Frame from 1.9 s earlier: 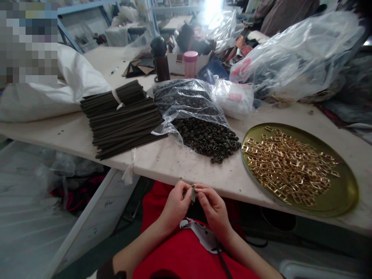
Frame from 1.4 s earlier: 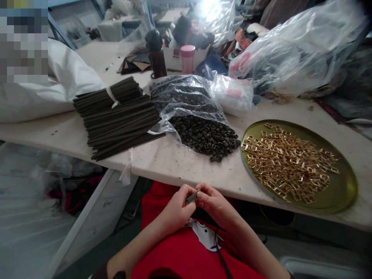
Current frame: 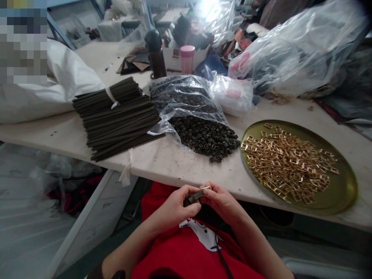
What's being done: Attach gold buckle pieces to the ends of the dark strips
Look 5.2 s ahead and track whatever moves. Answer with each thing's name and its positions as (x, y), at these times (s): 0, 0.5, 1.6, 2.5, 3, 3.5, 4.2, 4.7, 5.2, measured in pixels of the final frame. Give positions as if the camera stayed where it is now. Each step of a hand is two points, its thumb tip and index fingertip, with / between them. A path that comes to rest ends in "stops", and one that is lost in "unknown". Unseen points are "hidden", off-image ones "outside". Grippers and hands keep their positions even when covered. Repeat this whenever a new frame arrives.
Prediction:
dark strip: (195, 197) (197, 192) (198, 188) (199, 192) (192, 193) (190, 191) (191, 192) (194, 193) (194, 194)
gold buckle: (205, 189) (202, 186) (201, 185) (201, 186) (200, 187) (200, 188) (198, 190) (198, 193) (197, 192)
left hand: (200, 206)/(202, 196) (194, 192)/(197, 194) (193, 191)/(196, 192) (195, 197)/(200, 196) (201, 194)/(198, 191) (198, 190)/(197, 192) (196, 190)/(196, 194) (195, 190)/(197, 193) (194, 193)/(198, 193)
right hand: (204, 191)/(208, 193) (203, 190)/(201, 186) (204, 190)/(201, 183) (206, 190)/(205, 190) (204, 186)/(204, 190) (201, 184)/(201, 189) (198, 189)/(205, 194) (196, 192)/(198, 189) (198, 192)/(196, 191)

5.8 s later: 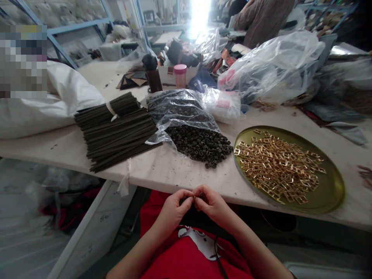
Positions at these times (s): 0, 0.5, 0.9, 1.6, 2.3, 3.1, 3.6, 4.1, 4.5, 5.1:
gold buckle: (195, 198) (197, 199) (197, 193) (199, 192) (198, 192) (199, 194) (203, 195) (202, 196) (203, 195) (198, 194)
left hand: (193, 198)/(196, 199) (196, 197)/(195, 201) (192, 196)/(189, 199) (193, 196)/(191, 203) (191, 197)/(188, 202) (193, 202)/(192, 203) (190, 201)/(192, 198) (191, 202)/(194, 199) (193, 202)/(195, 198) (190, 202)/(189, 204)
right hand: (195, 200)/(194, 198) (196, 201)/(194, 193) (197, 198)/(195, 192) (197, 199)/(196, 190) (195, 200)/(194, 186) (197, 198)/(198, 193) (198, 197)/(200, 197) (200, 199)/(198, 198) (200, 197)/(200, 197) (198, 199)/(198, 188)

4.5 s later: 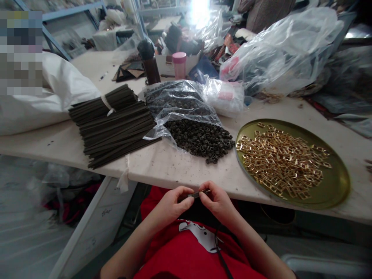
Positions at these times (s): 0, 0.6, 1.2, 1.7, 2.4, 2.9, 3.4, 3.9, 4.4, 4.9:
dark strip: (195, 195) (193, 194) (195, 192) (197, 193) (196, 191) (199, 186) (192, 182) (189, 180) (191, 179) (194, 179)
gold buckle: (203, 191) (199, 191) (201, 185) (203, 186) (198, 188) (197, 184) (197, 180) (192, 179) (193, 178) hidden
small dark loop: hidden hidden hidden hidden hidden hidden hidden (205, 162) (203, 169) (198, 176)
left hand: (193, 199)/(195, 195) (190, 199)/(189, 201) (191, 197)/(190, 199) (196, 199)/(197, 199) (195, 192)/(199, 183) (198, 188)/(200, 178) (195, 181)/(197, 179) (192, 179)/(193, 179) (193, 178)/(196, 182) (194, 178)/(197, 184)
right hand: (201, 194)/(200, 194) (198, 195)/(198, 185) (201, 192)/(202, 183) (206, 186)/(202, 188) (200, 193)/(196, 188) (204, 186)/(199, 185) (212, 174)/(209, 174) (204, 168)/(205, 167) (199, 171)/(206, 173) (200, 177)/(199, 180)

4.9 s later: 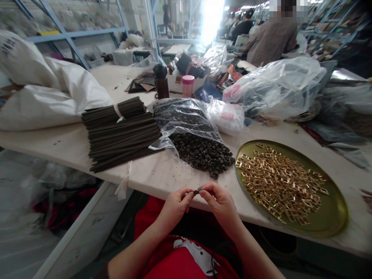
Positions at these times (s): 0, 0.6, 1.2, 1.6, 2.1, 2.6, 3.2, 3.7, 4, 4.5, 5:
dark strip: (195, 192) (194, 195) (191, 196) (193, 207) (193, 204) (191, 208) (193, 209) (192, 208) stops
gold buckle: hidden hidden (190, 193) (192, 195) (199, 200) (196, 205) (199, 206) (198, 204) stops
small dark loop: (199, 189) (198, 192) (193, 196) (194, 199) (194, 203) (192, 207) hidden hidden hidden hidden hidden
left hand: (196, 191)/(197, 197) (194, 197)/(198, 201) (190, 198)/(192, 191) (192, 208)/(196, 192) (193, 207)/(195, 187) (192, 211)/(194, 187) (194, 211)/(195, 189) stops
right hand: (201, 191)/(200, 193) (199, 195)/(199, 196) (197, 202)/(193, 197) (196, 200)/(195, 193) (197, 206)/(195, 200) (195, 211)/(191, 207) (192, 213)/(203, 213) (193, 212)/(196, 208) (194, 208)/(197, 206) stops

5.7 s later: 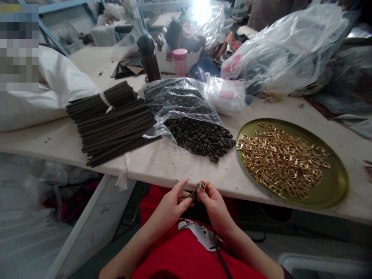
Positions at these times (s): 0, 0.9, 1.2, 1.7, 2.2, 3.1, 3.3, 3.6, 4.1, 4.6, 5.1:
dark strip: (192, 195) (192, 195) (192, 195) (191, 196) (191, 195) (196, 197) (195, 199) (194, 200) (195, 200) (195, 202) (196, 204)
gold buckle: (202, 187) (201, 188) (200, 189) (198, 192) (198, 190) (204, 195) (202, 197) (202, 199) (202, 198) (200, 202) (201, 203)
left hand: (192, 199)/(189, 180) (194, 199)/(193, 210) (194, 198)/(198, 205) (192, 198)/(196, 205) (192, 198)/(198, 203) (197, 201)/(199, 206) (196, 203)/(201, 204) (193, 204)/(194, 212) (197, 204)/(197, 211) (197, 205)/(203, 207) (198, 206)/(201, 212)
right hand: (198, 188)/(198, 189) (196, 193)/(196, 191) (197, 193)/(198, 179) (194, 197)/(191, 188) (204, 191)/(198, 185) (194, 201)/(197, 197) (194, 205)/(195, 195) (194, 206)/(197, 198) (196, 207)/(196, 193) (204, 198)/(197, 190) (207, 196)/(200, 186)

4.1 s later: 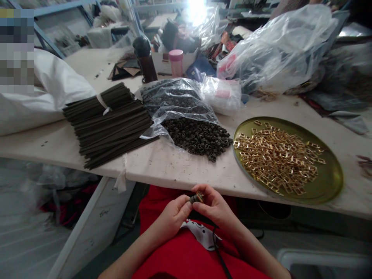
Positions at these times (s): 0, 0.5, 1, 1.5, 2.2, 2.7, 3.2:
dark strip: (192, 199) (192, 201) (194, 203) (193, 201) (192, 200) (194, 203) (191, 220)
gold buckle: (199, 197) (198, 201) (199, 202) (198, 197) (196, 197) (201, 202) (198, 217)
small dark loop: (195, 198) hidden hidden hidden hidden (196, 203) (192, 219)
left hand: (194, 202)/(195, 210) (195, 203)/(201, 206) (195, 205)/(199, 211) (194, 203)/(197, 209) (194, 202)/(196, 207) (195, 209)/(199, 212) (192, 228)/(194, 233)
right hand: (194, 206)/(194, 192) (201, 196)/(195, 189) (204, 194)/(198, 185) (203, 191)/(197, 185) (191, 208)/(190, 197) (191, 208)/(193, 200) (192, 229)/(190, 213)

